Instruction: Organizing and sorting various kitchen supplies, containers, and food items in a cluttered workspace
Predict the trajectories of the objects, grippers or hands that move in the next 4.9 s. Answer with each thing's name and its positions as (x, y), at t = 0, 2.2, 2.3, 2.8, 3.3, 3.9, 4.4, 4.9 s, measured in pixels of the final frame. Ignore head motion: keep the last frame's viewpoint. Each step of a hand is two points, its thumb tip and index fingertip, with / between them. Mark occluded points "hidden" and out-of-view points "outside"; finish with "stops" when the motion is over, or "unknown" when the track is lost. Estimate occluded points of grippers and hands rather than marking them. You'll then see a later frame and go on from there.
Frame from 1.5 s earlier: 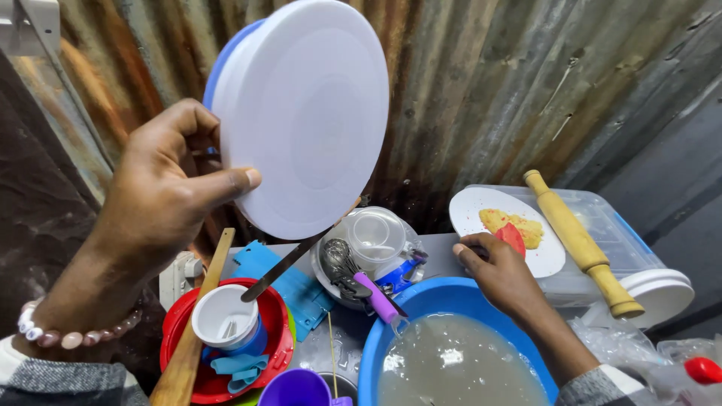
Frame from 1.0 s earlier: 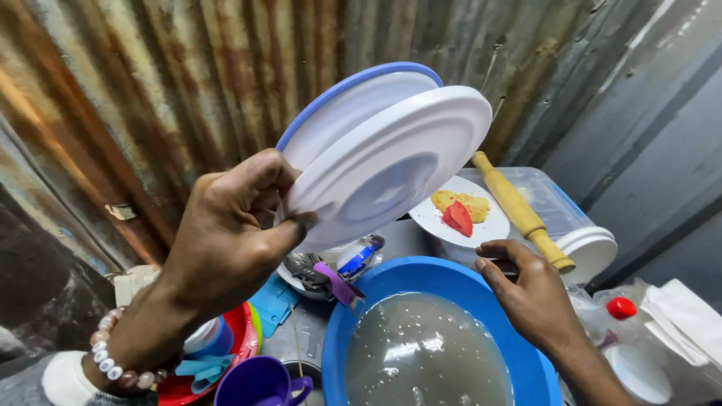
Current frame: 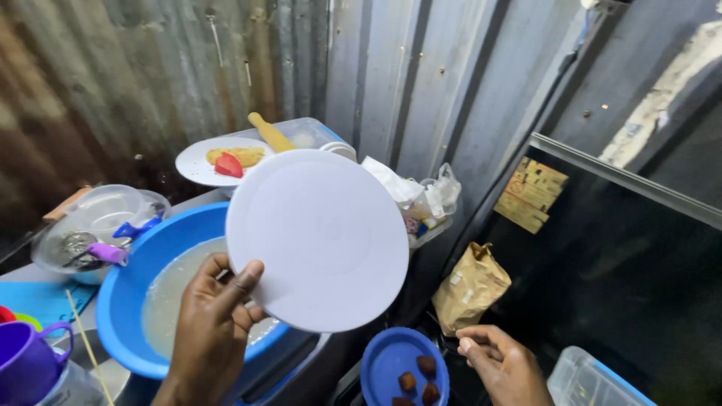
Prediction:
white cake turntable with blue-rimmed base: (317, 240) (383, 347) (399, 345) (452, 387) (433, 375) (481, 379) (471, 390) (462, 362)
white wiping tissue: hidden (416, 235) (391, 337) (433, 309) (420, 390) (436, 326) (510, 338) (509, 342)
left hand: (256, 265)/(248, 267) (328, 383)/(324, 355) (338, 371)/(341, 344) (381, 364)/(391, 345) (383, 354)/(390, 343) (411, 348)/(432, 343) (440, 367)/(440, 352) (417, 354)/(409, 328)
right hand: (466, 341)/(458, 335) (427, 261)/(434, 263) (408, 372)/(404, 365) (412, 366)/(420, 321) outside (453, 380)/(429, 345) (522, 353)/(511, 338) unknown

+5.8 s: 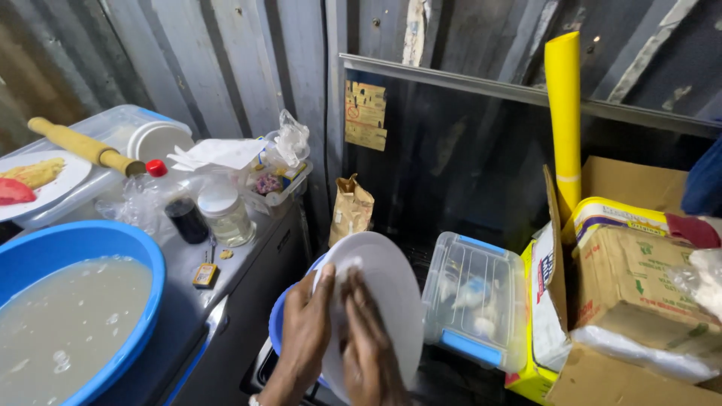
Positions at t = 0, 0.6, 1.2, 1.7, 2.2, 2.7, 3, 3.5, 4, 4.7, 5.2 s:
white cake turntable with blue-rimmed base: (375, 310) (351, 318) (370, 314) (371, 339) (371, 323) (372, 307) (366, 316) (357, 291) (361, 295) (435, 261) (471, 270)
white wiping tissue: (347, 271) (407, 306) (344, 313) (388, 259) (411, 301) (393, 272) (381, 253) (352, 322) (408, 309) (447, 348) (483, 378)
left hand: (330, 266)/(342, 291) (296, 291)/(319, 290) (308, 305)/(333, 308) (333, 314)/(352, 330) (331, 306)/(350, 310) (312, 288)/(330, 318) (340, 290)/(357, 302) (312, 275)/(326, 298) (308, 278)/(321, 305) (381, 262)/(390, 261) (437, 289)/(441, 286)
right hand: (346, 324)/(346, 280) (405, 332)/(406, 301) (364, 326)/(354, 321) (393, 281)/(393, 260) (413, 304)/(415, 283) (319, 306)/(317, 316) (386, 272)/(389, 242) (361, 345)/(348, 334) (407, 324)/(408, 303) (457, 365)/(451, 345) (492, 394)/(489, 373)

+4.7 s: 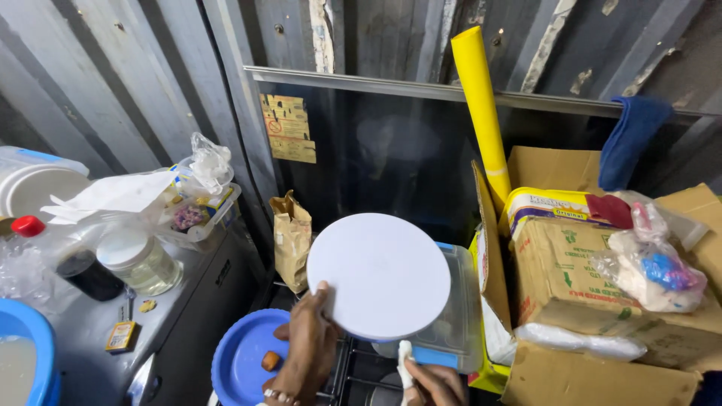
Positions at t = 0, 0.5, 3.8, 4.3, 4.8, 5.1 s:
white cake turntable with blue-rimmed base: (378, 276) (420, 275) hidden (363, 243) stops
white wiping tissue: (405, 363) (451, 376) hidden (68, 310) (68, 310) hidden
left hand: (324, 285)/(334, 281) (390, 300)/(394, 295) unknown
right hand: (413, 385)/(405, 363) (460, 394)/(454, 374) (15, 341)/(32, 352) (219, 260)/(232, 264) (212, 228)/(215, 231) (214, 229)/(213, 232)

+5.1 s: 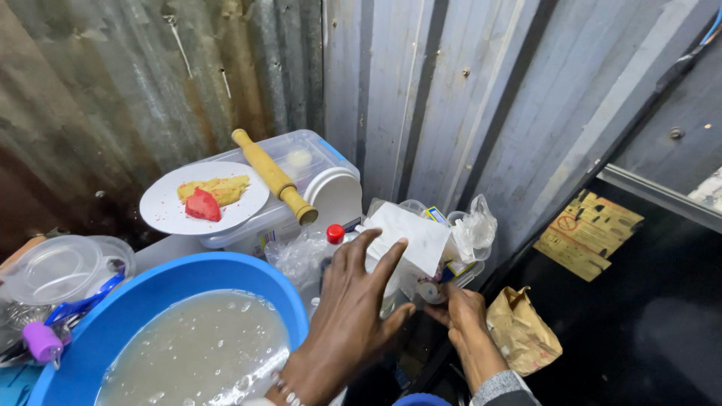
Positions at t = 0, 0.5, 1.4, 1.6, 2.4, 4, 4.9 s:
clear tub of baking supplies: (442, 265) (444, 260) (462, 295) (466, 310) outside outside outside
white napkins on a clear plastic tray: (406, 235) (397, 241) (405, 210) (413, 211) (447, 226) (406, 242) (430, 255)
small round clear container with crumpled plastic: (472, 232) (477, 229) (508, 276) (518, 293) outside outside outside
left hand: (410, 309)/(402, 242) (389, 280)/(387, 257) (395, 255)/(397, 236) (403, 255)/(401, 237) (434, 255)/(434, 237) (422, 289)/(416, 257) (543, 351)/(526, 303)
right hand: (441, 286)/(435, 286) (445, 283)/(443, 289) (462, 328)/(454, 328) (468, 347)/(464, 351) outside unknown

